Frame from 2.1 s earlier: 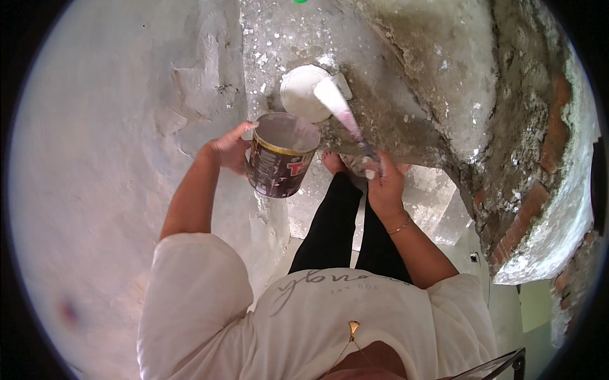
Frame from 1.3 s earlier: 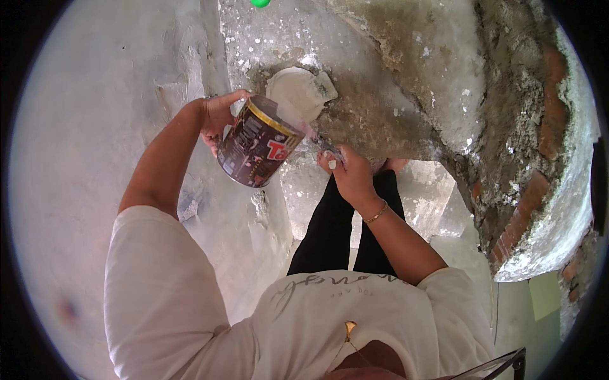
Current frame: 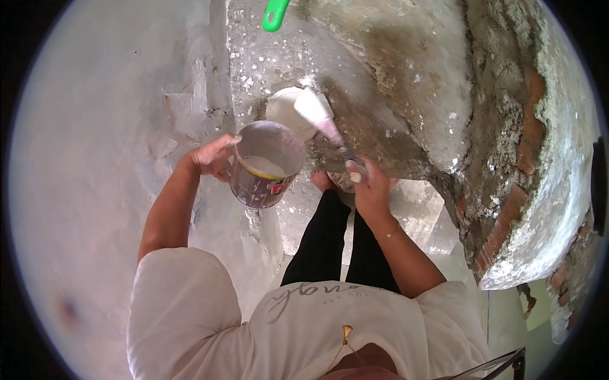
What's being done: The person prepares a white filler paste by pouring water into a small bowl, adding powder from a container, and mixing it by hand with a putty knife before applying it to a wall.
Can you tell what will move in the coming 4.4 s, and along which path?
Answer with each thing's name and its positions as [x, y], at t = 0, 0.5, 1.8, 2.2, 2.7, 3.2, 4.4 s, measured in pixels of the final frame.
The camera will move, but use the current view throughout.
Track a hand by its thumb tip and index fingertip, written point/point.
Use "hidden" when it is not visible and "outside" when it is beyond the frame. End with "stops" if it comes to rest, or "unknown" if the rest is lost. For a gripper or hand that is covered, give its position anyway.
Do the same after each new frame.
Tango tin can: [267, 163] [264, 166] [316, 177] [373, 77] outside [420, 4] [420, 4]
narrow putty knife with pink and black handle: [330, 130] [308, 152] [350, 163] [426, 16] outside outside outside
left hand: [236, 137]/[245, 158] [236, 141]/[246, 162] [274, 185]/[270, 139] [296, 99]/[301, 71] [425, 2]/[363, 16] [320, 149]/[338, 148] [107, 202]/[116, 178]
right hand: [351, 171]/[352, 162] [341, 185]/[340, 171] [362, 175]/[374, 156] [428, 182]/[419, 170] [395, 190]/[388, 176] [380, 168]/[378, 160] [334, 112]/[347, 103]

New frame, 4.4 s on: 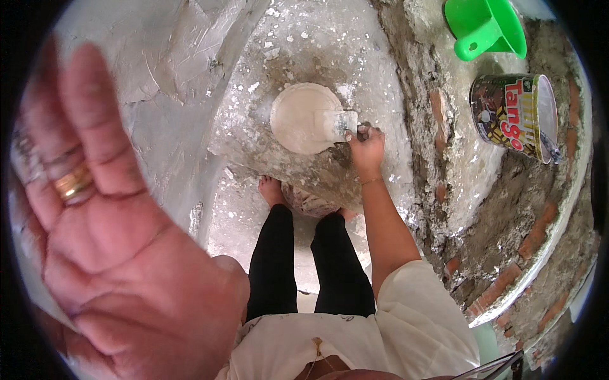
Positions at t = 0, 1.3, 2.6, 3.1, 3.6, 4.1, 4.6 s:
wide plaster-covered scraper: [338, 126] [344, 119] [305, 116] [317, 115] [291, 112] [297, 130] [300, 135]
right hand: [348, 134]/[362, 131] [349, 119]/[354, 116] [320, 118]/[316, 111] [331, 116]/[328, 110] [309, 128]/[306, 125] [314, 145]/[308, 141] [317, 133]/[309, 126]

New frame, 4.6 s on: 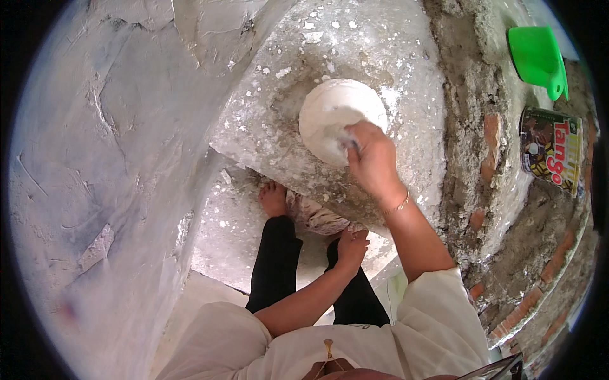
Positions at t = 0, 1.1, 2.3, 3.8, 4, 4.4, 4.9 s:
wide plaster-covered scraper: [341, 140] [367, 113] [355, 106] [367, 113] [360, 117] [359, 120] [373, 131]
right hand: [356, 140]/[349, 130] [379, 124]/[378, 114] [372, 110]/[371, 100] [377, 115]/[377, 107] [372, 120]/[373, 113] [372, 120]/[372, 117] [386, 138]/[383, 124]

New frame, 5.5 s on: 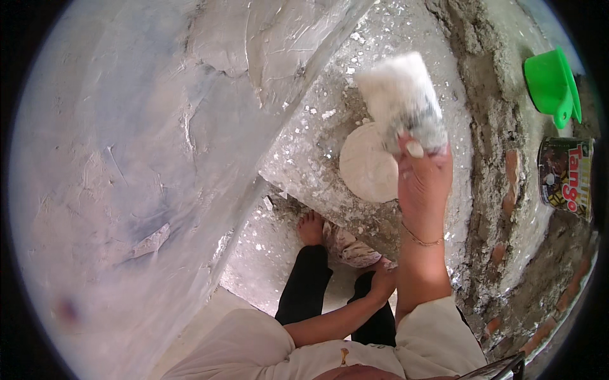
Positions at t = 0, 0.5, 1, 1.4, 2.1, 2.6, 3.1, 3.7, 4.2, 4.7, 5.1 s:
wide plaster-covered scraper: [403, 103] [289, 43] [350, 35] outside [302, 46] [350, 11] [349, 47] hidden hidden [307, 8] outside
left hand: [401, 266]/[394, 264] [408, 273]/[400, 262] [401, 262]/[396, 260] [399, 258]/[397, 256] [400, 258]/[396, 255] [399, 259]/[397, 257] [398, 258]/[396, 255] [401, 258]/[398, 255] [398, 255]/[395, 253] [401, 253]/[397, 251] [401, 251]/[400, 250]
right hand: [402, 137]/[412, 115] [291, 70]/[296, 52] [365, 50]/[370, 30] outside [313, 69]/[315, 59] [343, 27]/[351, 8] [368, 67]/[372, 53] outside outside outside outside

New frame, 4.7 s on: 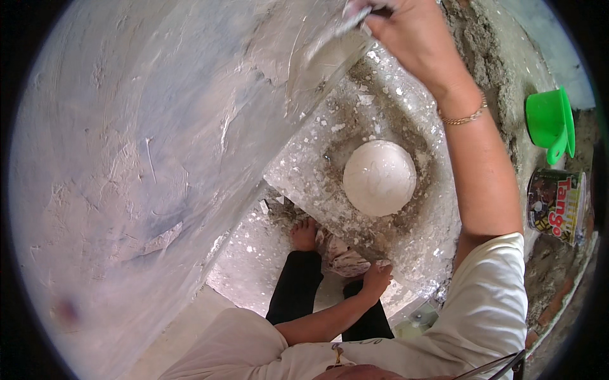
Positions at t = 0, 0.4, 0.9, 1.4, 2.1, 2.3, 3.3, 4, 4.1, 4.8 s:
wide plaster-covered scraper: [344, 28] [452, 9] [343, 89] [376, 36] [406, 27] [336, 58] [364, 64] [339, 99] [369, 77] [295, 135]
left hand: [390, 265]/[386, 263] [390, 263]/[389, 263] [390, 266]/[388, 264] [389, 266]/[386, 263] [391, 270]/[387, 267] [388, 268]/[385, 264] [389, 270]/[385, 266] [387, 273]/[387, 266] [390, 276]/[393, 268] [387, 281]/[389, 274]
right hand: [372, 15]/[364, 17] [445, 17]/[451, 8] [359, 109]/[357, 82] [384, 58]/[375, 41] [384, 51]/[381, 24] [359, 80]/[344, 53] [362, 81]/[359, 75] [335, 117]/[333, 107] [344, 104]/[345, 90] [296, 170]/[300, 140]

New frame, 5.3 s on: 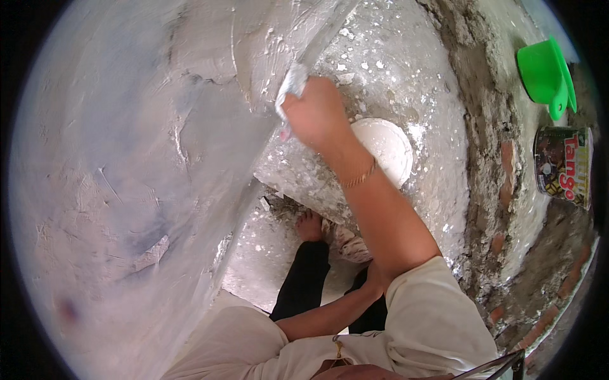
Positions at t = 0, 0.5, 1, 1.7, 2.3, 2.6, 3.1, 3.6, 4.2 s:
wide plaster-covered scraper: [291, 88] [310, 58] [371, 12] [349, 47] [376, 12] [314, 50] [356, 46] [336, 31] [331, 48]
right hand: [292, 100]/[293, 103] [308, 70]/[307, 84] [355, 22]/[346, 23] [338, 78]/[341, 60] [360, 27]/[354, 9] [324, 57]/[316, 43] [347, 52]/[348, 40] [349, 41]/[342, 41] [340, 52]/[338, 48]

